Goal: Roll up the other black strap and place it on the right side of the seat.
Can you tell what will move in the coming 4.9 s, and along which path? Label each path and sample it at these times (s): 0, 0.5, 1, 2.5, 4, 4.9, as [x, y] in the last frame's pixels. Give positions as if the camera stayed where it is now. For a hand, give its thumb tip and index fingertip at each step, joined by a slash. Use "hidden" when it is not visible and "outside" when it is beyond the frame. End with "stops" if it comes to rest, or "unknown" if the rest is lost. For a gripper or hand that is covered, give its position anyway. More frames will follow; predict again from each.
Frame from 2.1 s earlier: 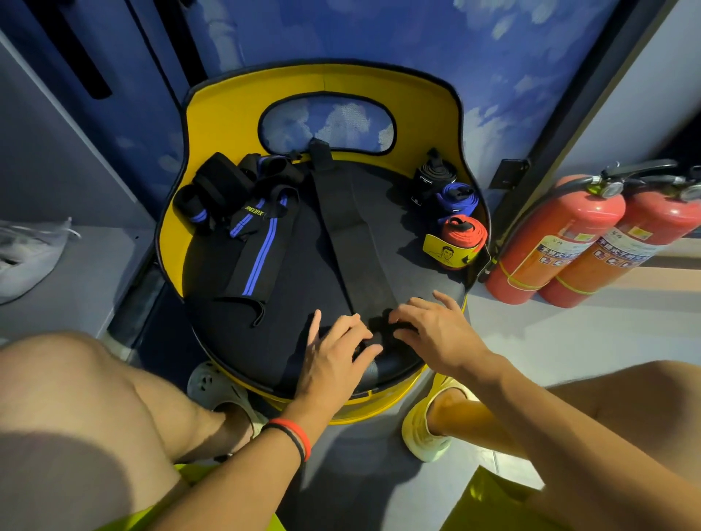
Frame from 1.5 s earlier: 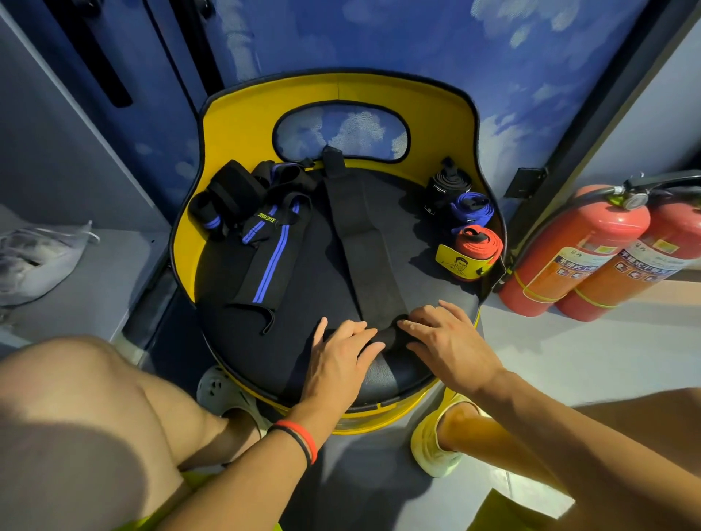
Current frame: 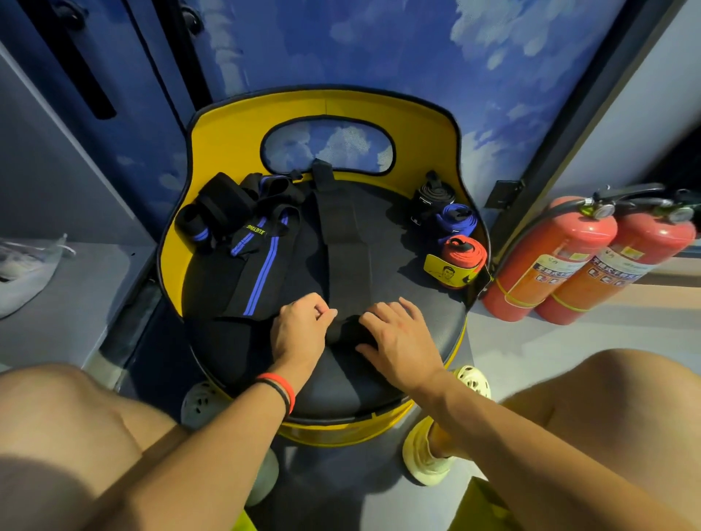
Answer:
plain black strap: [346, 261] [340, 268] [340, 272] [342, 285] [340, 276] [343, 279]
left hand: [333, 308]/[325, 319] [334, 348]/[326, 324] [329, 334]/[327, 337] [328, 329]/[327, 330] [327, 221]/[322, 207] [346, 237]/[331, 217]
right hand: [359, 346]/[364, 327] [352, 342]/[352, 321] [356, 352]/[353, 321] [359, 369]/[353, 332] [353, 336]/[342, 315] [353, 321]/[343, 303]

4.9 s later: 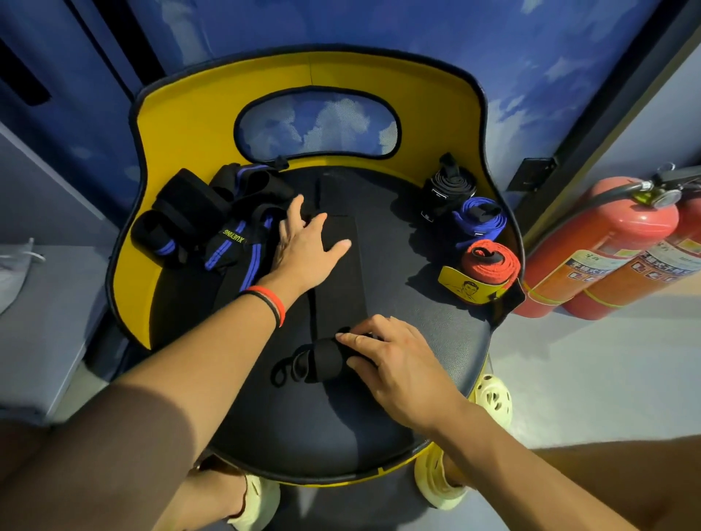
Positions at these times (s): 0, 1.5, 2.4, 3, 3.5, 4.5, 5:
plain black strap: [338, 298] [345, 308] [347, 335] [346, 321] [349, 319] [345, 318] [349, 337]
left hand: [342, 242]/[323, 217] [343, 358]/[330, 328] [339, 339]/[315, 376] [340, 313]/[322, 282] [341, 303]/[327, 304] [333, 315]/[336, 324] [346, 379]/[342, 322]
right hand: [351, 357]/[339, 332] [357, 359]/[366, 331] [343, 391]/[361, 358] [345, 373]/[367, 345] [345, 358]/[376, 308] [359, 383]/[351, 330] [359, 376]/[353, 325]

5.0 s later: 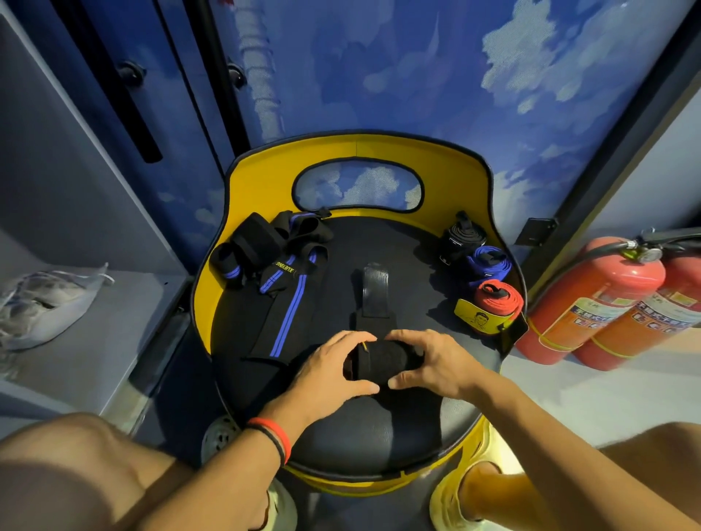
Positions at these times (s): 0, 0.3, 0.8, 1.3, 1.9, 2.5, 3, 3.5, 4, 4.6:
plain black strap: [381, 350] [382, 368] [382, 355] [378, 353] [376, 372] [381, 343] [375, 332] [384, 330] [387, 338] [421, 294]
left hand: [377, 385]/[376, 338] [378, 401]/[374, 359] [377, 343]/[372, 325] [374, 389]/[367, 330] [374, 397]/[369, 360] [382, 331]/[361, 347] [386, 338]/[356, 335] [375, 364]/[368, 317] [385, 372]/[378, 312] [426, 321]/[413, 274]
right hand: [389, 382]/[384, 342] [391, 396]/[383, 368] [385, 388]/[384, 327] [384, 382]/[378, 335] [383, 390]/[387, 354] [381, 378]/[382, 319] [370, 343]/[384, 303] [389, 372]/[391, 335] [390, 372]/[396, 312] [453, 321]/[463, 283]

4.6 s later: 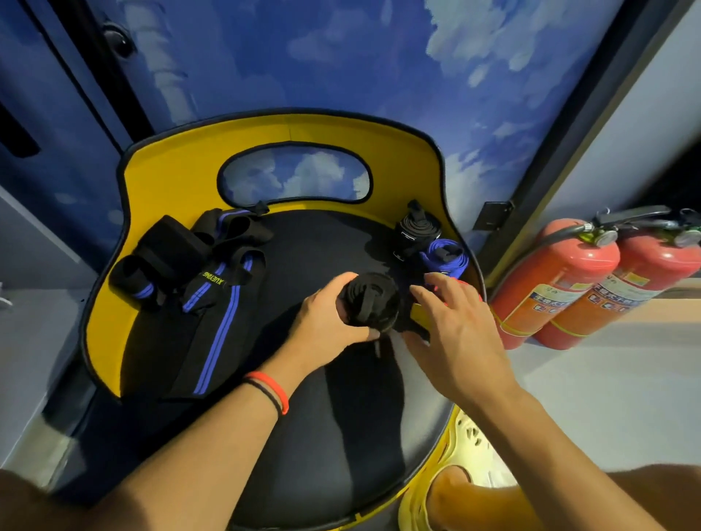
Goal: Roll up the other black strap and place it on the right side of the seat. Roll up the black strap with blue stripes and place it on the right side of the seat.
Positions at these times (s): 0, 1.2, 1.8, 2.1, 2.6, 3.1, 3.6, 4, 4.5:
plain black strap: [370, 302] [406, 283] stops
black strap with blue stripes: [220, 321] [220, 321] [220, 321] [220, 321] [220, 321] [211, 332] [231, 344] [285, 325] [333, 317]
black strap with yellow logo: [172, 250] [172, 250] [172, 250] [172, 250] [172, 250] [172, 250] [172, 250] [172, 250] [195, 279]
left hand: [377, 334]/[361, 278] [413, 323]/[390, 256] [370, 329]/[356, 262] [278, 334]/[279, 270] [206, 330]/[212, 305] [205, 325]/[221, 282] [246, 302]/[256, 288] [249, 309]/[259, 268] [175, 301]/[167, 277]
right hand: [407, 333]/[416, 287] [418, 341]/[429, 283] [403, 337]/[414, 285] [326, 339]/[321, 285] [264, 344]/[238, 298] [248, 367]/[228, 322] [286, 322]/[272, 273] [305, 280]/[298, 280] [323, 272]/[320, 275]

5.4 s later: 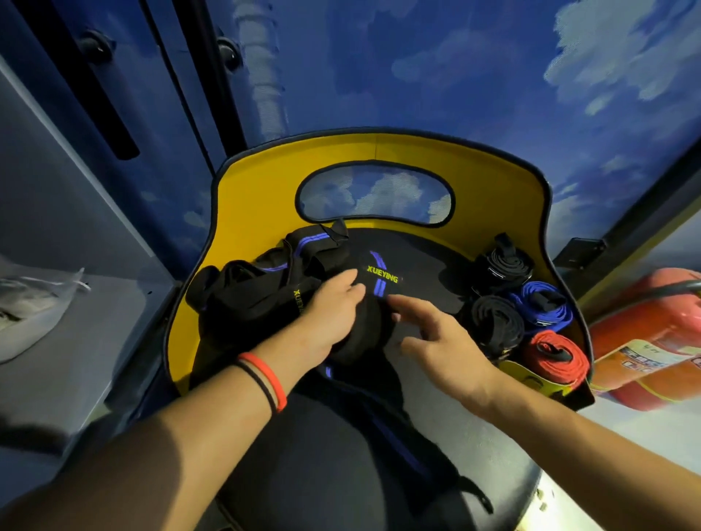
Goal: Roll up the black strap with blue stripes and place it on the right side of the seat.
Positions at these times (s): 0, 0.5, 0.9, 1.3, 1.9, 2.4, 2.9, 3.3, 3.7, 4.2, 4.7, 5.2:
black strap with blue stripes: [367, 345] [397, 357] [423, 383] [422, 384] [413, 395] stops
black strap with blue stripes: [301, 250] [301, 250] [301, 250] [301, 250] [301, 250] [301, 250] [292, 256] [322, 268] [321, 312] [325, 323] [331, 344] [335, 318]
black strap with yellow logo: [257, 304] [257, 304] [257, 304] [257, 304] [288, 304] [263, 351] [209, 346] [209, 346] [209, 346] [209, 346] [265, 411] [257, 317]
left hand: [363, 285]/[354, 272] [389, 278]/[384, 256] [403, 338]/[417, 319] [390, 339]/[412, 314] [284, 307]/[285, 288] [277, 345]/[282, 321] [255, 278]/[246, 246] [339, 324]/[340, 279] [320, 281]/[320, 280] [304, 307]/[315, 271] [317, 306]/[338, 294] [268, 270]/[257, 250]
right hand: [399, 351]/[387, 300] [404, 359]/[399, 357] [419, 387]/[439, 372] [408, 431]/[401, 354] [352, 349]/[350, 314] [304, 376]/[295, 338] [319, 354]/[309, 314] [350, 266]/[340, 284] [341, 302]/[354, 297] [350, 319]/[361, 310] [346, 284]/[371, 279] [385, 267]/[410, 289]

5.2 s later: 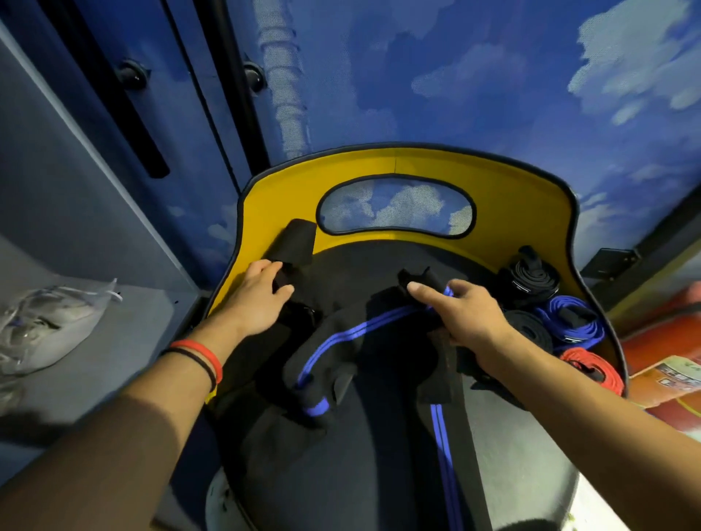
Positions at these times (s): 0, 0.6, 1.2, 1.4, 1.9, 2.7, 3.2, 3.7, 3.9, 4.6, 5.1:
black strap with blue stripes: [440, 407] [440, 407] [440, 407] [440, 407] [440, 407] [440, 407] [440, 407] [440, 385] [431, 373] [418, 337] [423, 344]
black strap with blue stripes: [356, 332] [365, 352] [384, 343] [413, 322] [424, 320] [412, 421] [402, 440] [371, 388] [370, 360] [359, 343] [387, 338]
black strap with yellow logo: [283, 334] [306, 340] [309, 358] [321, 350] [326, 331] [301, 306] stops
left hand: [290, 284]/[279, 263] [348, 390]/[342, 319] [303, 319]/[302, 325] [290, 328]/[302, 305] [354, 391]/[367, 367] [390, 334]/[391, 343] [404, 311]/[385, 342] [359, 311]/[352, 285] [350, 321]/[347, 281] [344, 257]/[351, 248] [373, 257]/[373, 246]
right hand: [407, 282]/[432, 304] [372, 346]/[396, 287] [396, 340]/[411, 338] [433, 316]/[451, 317] [450, 319]/[465, 316] [417, 436]/[419, 411] [428, 356]/[405, 337] [404, 332]/[424, 295] [406, 339]/[418, 299] [421, 267]/[422, 267] [414, 259]/[410, 260]

